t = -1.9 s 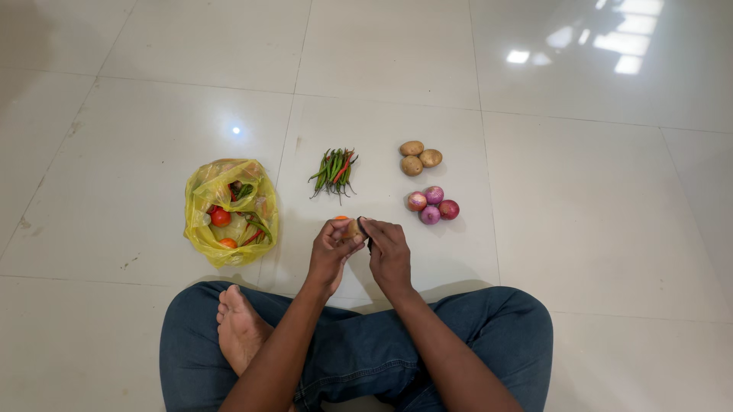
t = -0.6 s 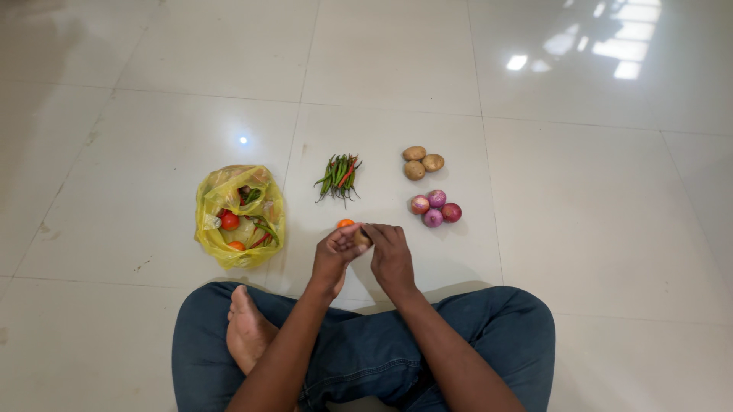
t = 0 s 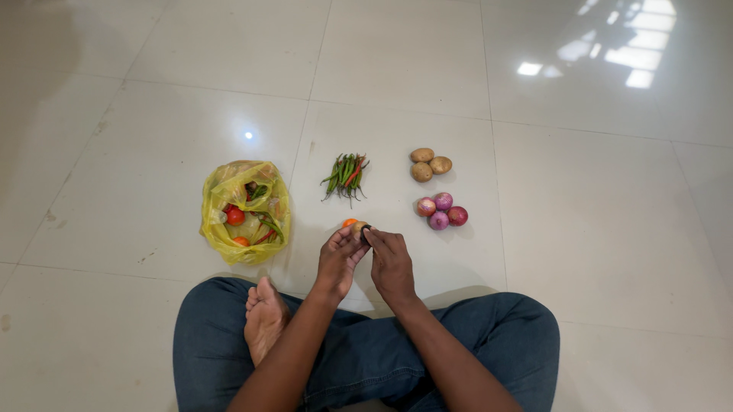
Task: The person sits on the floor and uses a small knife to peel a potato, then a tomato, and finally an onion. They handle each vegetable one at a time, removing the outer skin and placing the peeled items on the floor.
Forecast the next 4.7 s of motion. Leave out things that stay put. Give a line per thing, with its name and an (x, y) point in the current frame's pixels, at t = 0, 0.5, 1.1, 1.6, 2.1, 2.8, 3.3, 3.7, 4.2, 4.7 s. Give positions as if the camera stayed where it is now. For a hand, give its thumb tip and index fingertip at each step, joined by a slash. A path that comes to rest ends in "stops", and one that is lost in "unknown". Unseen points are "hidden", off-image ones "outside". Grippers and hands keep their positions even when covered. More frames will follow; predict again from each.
small brown potato: (360, 230) (363, 231) (367, 230) (368, 234) (367, 232) (361, 229) (369, 245) (364, 231) (362, 228) (357, 230)
small black cloth: (365, 233) (372, 234) (377, 236) (375, 226) (374, 225) (368, 229) (378, 235) (386, 239) (370, 230) (367, 231)
left hand: (357, 236)/(358, 226) (367, 245)/(359, 220) (368, 241)/(361, 221) (370, 245)/(367, 220) (370, 246)/(366, 221) (358, 234)/(356, 221) (363, 235)/(370, 233) (357, 225)/(364, 225) (362, 232)/(364, 215) (350, 225)/(355, 220)
right hand: (375, 247)/(367, 231) (383, 247)/(374, 229) (385, 240)/(377, 220) (383, 243)/(373, 222) (383, 242)/(375, 222) (380, 246)/(368, 225) (380, 242)/(370, 223) (394, 239)/(385, 236) (384, 241)/(376, 224) (378, 246)/(370, 226)

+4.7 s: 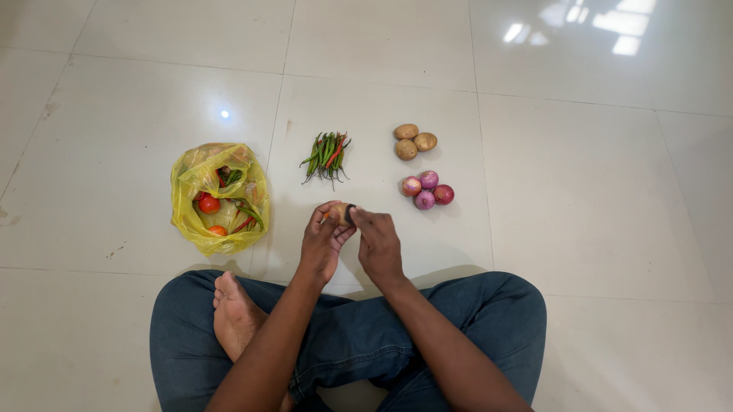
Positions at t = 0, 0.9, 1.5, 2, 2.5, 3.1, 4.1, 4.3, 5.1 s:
small brown potato: (340, 214) (350, 224) (354, 227) (360, 227) (349, 219) (355, 222) (359, 222) (352, 216) (348, 225)
left hand: (332, 209)/(338, 203) (348, 221)/(341, 198) (353, 225)/(346, 200) (358, 231)/(358, 211) (350, 220)/(349, 206) (361, 233)/(349, 202) (364, 241)/(358, 207) (357, 227)/(349, 204) (361, 236)/(341, 216)

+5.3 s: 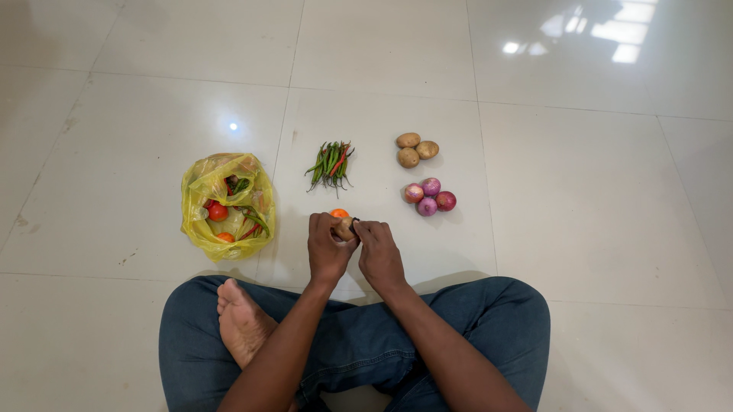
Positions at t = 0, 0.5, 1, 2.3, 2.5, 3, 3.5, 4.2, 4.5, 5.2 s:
left hand: (358, 238)/(339, 222) (365, 243)/(352, 217) (357, 232)/(350, 207) (336, 216)/(355, 218) (333, 216)/(353, 217) (348, 223)/(346, 208) (352, 229)/(342, 210) (352, 228)/(337, 211) (360, 236)/(346, 215) (350, 227)/(348, 208)

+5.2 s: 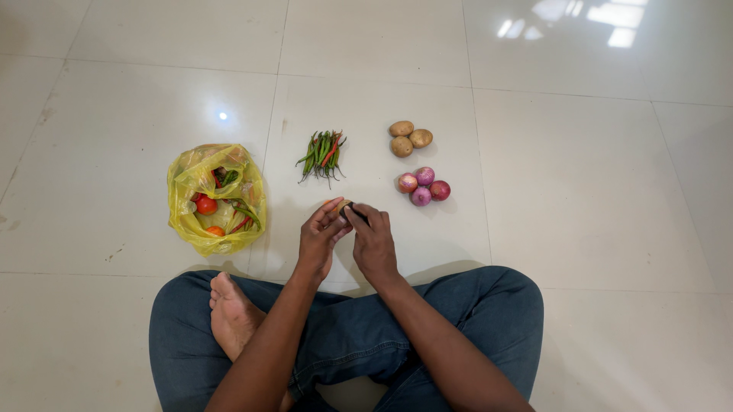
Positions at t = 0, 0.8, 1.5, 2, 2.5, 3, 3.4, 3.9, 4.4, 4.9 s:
small brown potato: (345, 209) (343, 214) (342, 213) (345, 219) (342, 213) (338, 209) (344, 219) (337, 205) (332, 226) (329, 225)
small black cloth: (354, 212) (347, 209) (347, 209) (347, 208) (348, 217) (347, 210) (348, 210) (349, 211) (366, 218) (370, 211)
left hand: (344, 219)/(341, 199) (344, 224)/(340, 204) (347, 226)/(340, 203) (355, 233)/(336, 202) (349, 226)/(340, 204) (349, 223)/(333, 199) (355, 233)/(343, 207) (329, 211)/(334, 195) (346, 217)/(341, 219) (342, 214)/(338, 221)
right hand: (358, 229)/(348, 208) (355, 229)/(343, 209) (357, 230)/(344, 209) (360, 226)/(348, 204) (359, 229)/(348, 213) (357, 230)/(347, 204) (360, 227)/(349, 201) (363, 229)/(350, 204) (371, 212)/(369, 197) (376, 206)/(376, 201)

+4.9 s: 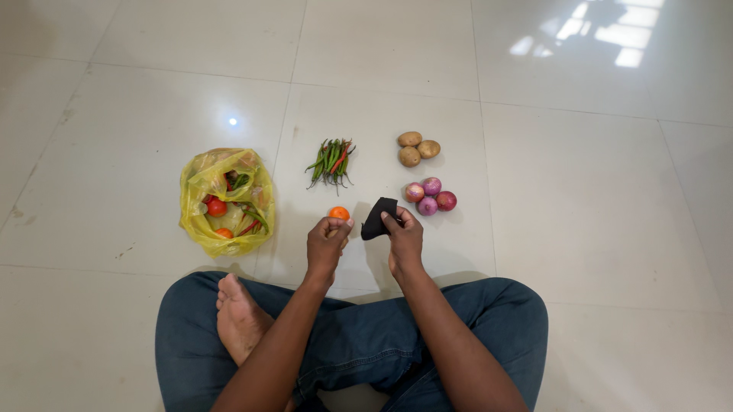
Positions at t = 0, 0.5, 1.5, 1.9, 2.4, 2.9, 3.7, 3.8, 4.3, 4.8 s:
small brown potato: (338, 231) (340, 227) (343, 217) (345, 221) (351, 218) (357, 225) (351, 220) (353, 225) (359, 225) (362, 225)
small black cloth: (378, 219) (369, 219) (353, 219) (354, 220) (367, 212) (363, 215) (360, 218) (364, 218) (362, 211) (370, 220)
left hand: (351, 221)/(347, 228) (362, 226)/(364, 227) (343, 219)/(345, 207) (332, 215)/(345, 211) (358, 229)/(350, 203) (365, 241)/(355, 213) (356, 229)/(350, 210) (359, 234)/(352, 214) (363, 237)/(355, 215) (364, 235)/(358, 216)
right hand: (384, 215)/(384, 209) (371, 218)/(368, 216) (363, 237)/(352, 220) (366, 239)/(356, 219) (380, 226)/(371, 210) (376, 229)/(364, 210) (366, 237)/(355, 216) (368, 233)/(356, 214) (374, 231)/(360, 210) (378, 228)/(365, 210)

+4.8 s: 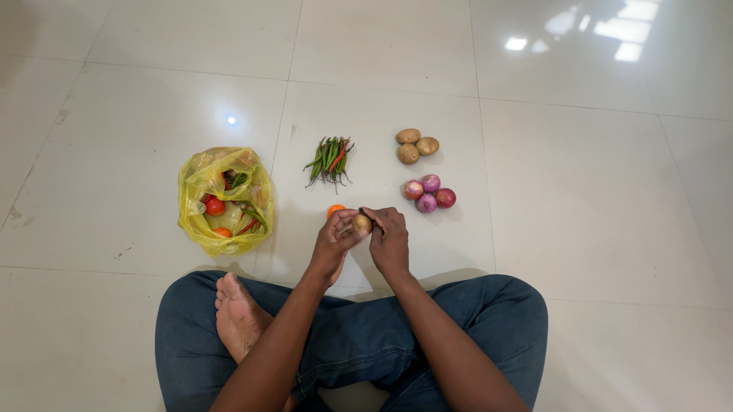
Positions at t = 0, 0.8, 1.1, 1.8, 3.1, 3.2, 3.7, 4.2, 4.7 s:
small brown potato: (361, 223) (350, 216) (357, 220) (360, 222) (347, 216) (346, 212) (351, 220) (347, 218) (356, 222)
small black cloth: (369, 217) (359, 217) (364, 214) (363, 212) (359, 214) (354, 217) (359, 212) (355, 216) (364, 217)
left hand: (363, 233)/(357, 214) (355, 227)/(349, 207) (361, 235)/(357, 206) (363, 235)/(359, 210) (343, 217)/(343, 207) (336, 211)/(341, 207) (348, 220)/(353, 207) (345, 218)/(346, 210) (353, 224)/(347, 202)
right hand: (378, 226)/(364, 208) (368, 233)/(358, 214) (373, 229)/(360, 206) (376, 229)/(363, 205) (371, 228)/(360, 211) (368, 233)/(356, 213) (366, 229)/(356, 210) (364, 234)/(353, 214) (373, 227)/(361, 207)

